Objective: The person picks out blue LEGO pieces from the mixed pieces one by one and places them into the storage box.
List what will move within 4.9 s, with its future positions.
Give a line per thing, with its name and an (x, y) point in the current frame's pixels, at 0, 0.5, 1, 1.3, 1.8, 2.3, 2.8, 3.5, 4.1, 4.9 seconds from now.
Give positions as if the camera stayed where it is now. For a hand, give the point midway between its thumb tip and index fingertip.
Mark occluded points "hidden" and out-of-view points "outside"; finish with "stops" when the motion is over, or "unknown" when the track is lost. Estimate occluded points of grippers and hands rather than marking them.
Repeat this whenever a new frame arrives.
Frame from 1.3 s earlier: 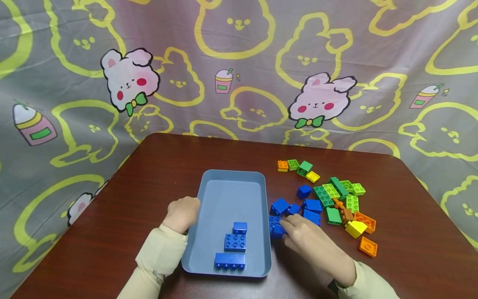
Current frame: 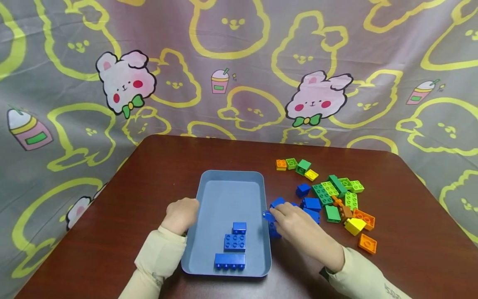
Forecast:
small narrow blue brick: (269, 217) (263, 214) (256, 212) (252, 211) (248, 211) (244, 212) (241, 217) (238, 218) stops
right hand: (272, 219) (266, 217) (259, 216) (254, 215) (250, 216) (247, 217) (242, 221) (238, 222) stops

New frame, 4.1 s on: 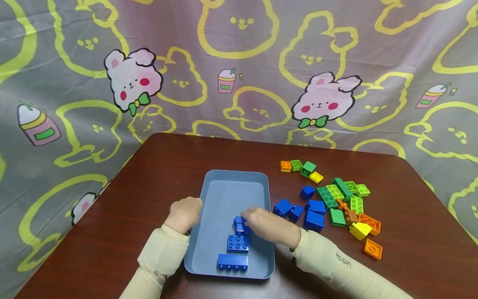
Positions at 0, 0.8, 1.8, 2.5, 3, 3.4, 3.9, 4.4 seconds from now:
right hand: (241, 224) (241, 221) (259, 216) (271, 221) (274, 227) (274, 229) stops

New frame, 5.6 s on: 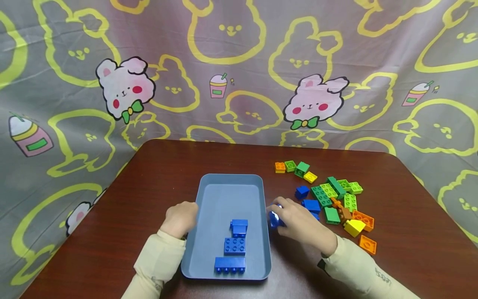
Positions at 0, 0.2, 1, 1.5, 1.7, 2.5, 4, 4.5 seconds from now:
blue rectangular studded brick: (276, 219) (274, 218) (268, 214) (262, 211) (260, 210) (254, 210) (239, 215) (238, 218)
right hand: (271, 221) (270, 219) (264, 215) (258, 214) (256, 213) (251, 213) (235, 215) (234, 217)

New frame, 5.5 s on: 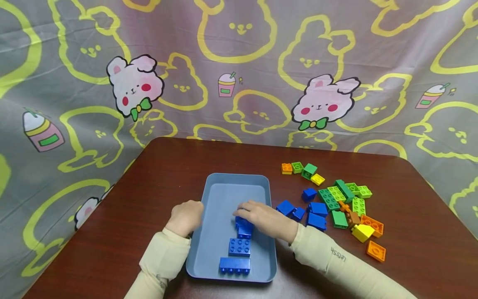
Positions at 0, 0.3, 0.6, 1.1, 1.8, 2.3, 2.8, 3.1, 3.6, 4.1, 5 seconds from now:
right hand: (239, 219) (239, 219) (242, 216) (250, 217) (266, 219) (280, 217) (291, 214) (298, 217) (308, 221) (312, 224) (312, 224)

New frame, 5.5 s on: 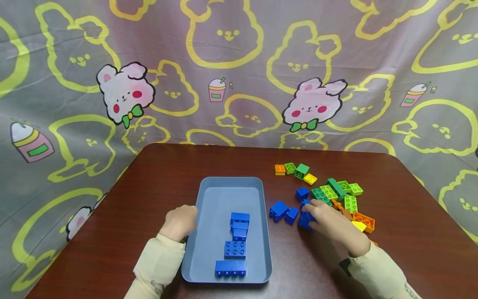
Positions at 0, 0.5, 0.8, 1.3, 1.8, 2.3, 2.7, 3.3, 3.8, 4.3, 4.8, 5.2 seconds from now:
blue square brick: (307, 219) (301, 216) (297, 212) (283, 203) (267, 199) (255, 200) (247, 202) (241, 205) (239, 207) stops
right hand: (305, 220) (301, 216) (299, 213) (284, 203) (267, 200) (254, 202) (246, 203) (238, 207) (236, 209) stops

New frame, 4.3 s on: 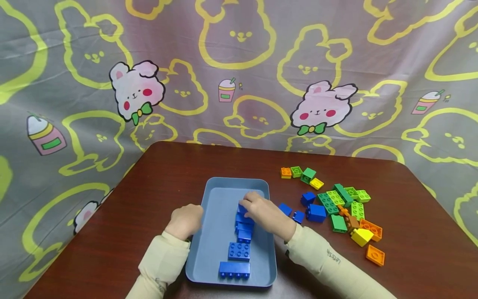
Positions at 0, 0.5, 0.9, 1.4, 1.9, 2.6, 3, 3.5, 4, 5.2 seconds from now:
right hand: (240, 212) (240, 212) (241, 213) (241, 214) (251, 213) (270, 210) (281, 207) (292, 215) (292, 222) (297, 215)

